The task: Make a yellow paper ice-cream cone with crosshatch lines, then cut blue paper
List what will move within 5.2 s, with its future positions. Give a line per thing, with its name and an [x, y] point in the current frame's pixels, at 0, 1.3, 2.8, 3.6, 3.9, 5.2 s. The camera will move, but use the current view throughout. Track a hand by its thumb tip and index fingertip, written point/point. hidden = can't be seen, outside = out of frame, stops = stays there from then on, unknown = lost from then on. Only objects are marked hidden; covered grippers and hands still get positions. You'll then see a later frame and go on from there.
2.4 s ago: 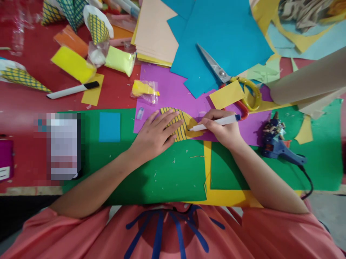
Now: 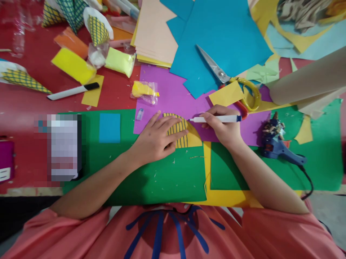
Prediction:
yellow paper cone cutout with dark lines: [180, 132] [179, 129] [176, 121] [175, 122] [175, 121] [176, 131]
left hand: [173, 141]/[189, 133] [173, 138]/[185, 128] [170, 133]/[183, 124] [170, 133]/[183, 124] [170, 133]/[183, 124] [175, 139]/[185, 131]
right hand: [203, 113]/[204, 122] [199, 117]/[200, 123] [199, 118]/[200, 125] [198, 119]/[202, 127] [199, 122]/[205, 130] [199, 117]/[200, 124]

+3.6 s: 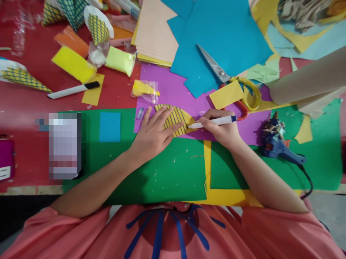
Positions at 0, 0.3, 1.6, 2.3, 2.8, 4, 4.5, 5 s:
yellow paper cone cutout with dark lines: [176, 121] [176, 121] [177, 130] [176, 128] [176, 128] [174, 122] stops
left hand: [170, 133]/[183, 123] [171, 133]/[184, 123] [176, 138]/[186, 131] [175, 136]/[184, 125] [175, 136]/[183, 125] [173, 133]/[181, 121] [174, 134]/[182, 122] unknown

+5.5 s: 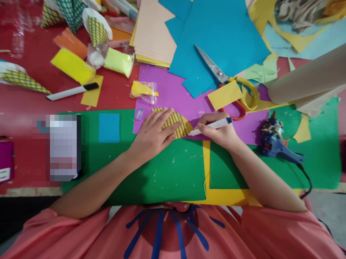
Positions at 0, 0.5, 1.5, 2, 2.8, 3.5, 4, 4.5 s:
white marker with blue end: [210, 127] [211, 118] [207, 119] [210, 120] [211, 122] [219, 119] [218, 120] [217, 122]
right hand: [195, 125]/[202, 134] [199, 114]/[199, 120] [196, 115]/[196, 120] [197, 116]/[199, 122] [200, 119]/[203, 127] [207, 113]/[206, 123] [200, 116]/[196, 117] [199, 117]/[206, 124]

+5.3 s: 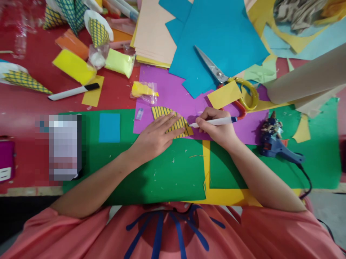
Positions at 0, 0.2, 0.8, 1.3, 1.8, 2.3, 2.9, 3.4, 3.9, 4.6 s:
yellow paper cone cutout with dark lines: [172, 123] [173, 123] [173, 123] [173, 123] [172, 123] [171, 121] [171, 122] [171, 121] [177, 135] [180, 137]
white marker with blue end: [213, 122] [213, 122] [214, 123] [214, 125] [215, 124] [217, 121] [215, 122] [216, 123] [219, 114] [210, 118]
left hand: [171, 137]/[184, 129] [171, 137]/[184, 129] [171, 137]/[184, 129] [170, 136]/[184, 129] [170, 137]/[185, 129] [169, 135]/[185, 128] [170, 134]/[185, 129] [170, 134]/[186, 128] [175, 139]/[185, 130] [176, 143]/[185, 129]
right hand: [195, 118]/[204, 126] [195, 118]/[203, 124] [197, 119]/[205, 126] [197, 123]/[207, 131] [198, 125]/[207, 131] [200, 117]/[207, 124] [199, 119]/[209, 126] [200, 122]/[209, 129] [206, 108]/[204, 110] [197, 114]/[196, 118]

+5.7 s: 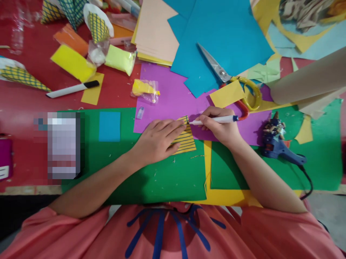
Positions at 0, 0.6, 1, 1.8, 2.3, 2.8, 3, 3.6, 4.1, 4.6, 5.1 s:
yellow paper cone cutout with dark lines: [181, 137] [179, 130] [179, 129] [176, 126] [176, 126] [176, 125] [176, 125] [183, 136] [182, 136] [182, 136] [181, 130]
white marker with blue end: [214, 120] [215, 120] [213, 121] [216, 121] [213, 124] [214, 127] [213, 128] [217, 117] stops
left hand: [178, 142]/[185, 127] [174, 135]/[183, 120] [174, 135]/[184, 120] [172, 132]/[182, 122] [174, 136]/[185, 128] [174, 136]/[185, 128] [174, 136]/[185, 128] [180, 146]/[191, 132] [181, 147]/[190, 133] [180, 147]/[190, 133] [179, 142]/[187, 125]
right hand: [199, 117]/[200, 124] [202, 113]/[198, 117] [199, 116]/[199, 123] [202, 117]/[200, 123] [200, 121]/[198, 128] [200, 126]/[201, 134] [200, 127]/[200, 136] [206, 109]/[202, 115] [203, 111]/[201, 118] [203, 114]/[201, 121] [206, 110]/[201, 116]

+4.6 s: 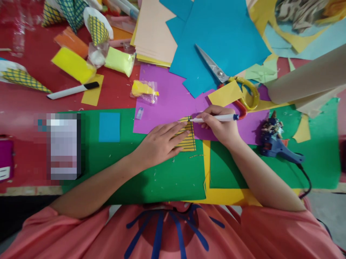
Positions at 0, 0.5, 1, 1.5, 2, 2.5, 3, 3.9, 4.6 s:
yellow paper cone cutout with dark lines: [182, 136] [180, 130] [180, 130] [181, 130] [180, 124] [180, 124] [178, 120] stops
left hand: [180, 147]/[189, 133] [178, 142]/[186, 125] [179, 141]/[185, 123] [179, 141]/[185, 123] [175, 137]/[184, 126] [176, 138]/[185, 125] [175, 137]/[184, 122] [174, 136]/[185, 126] [175, 136]/[185, 126]
right hand: [202, 114]/[200, 121] [204, 110]/[200, 116] [199, 114]/[197, 120] [201, 118]/[199, 125] [201, 115]/[200, 123] [201, 118]/[199, 125] [204, 115]/[202, 122] [199, 117]/[199, 125] [202, 123]/[201, 131]

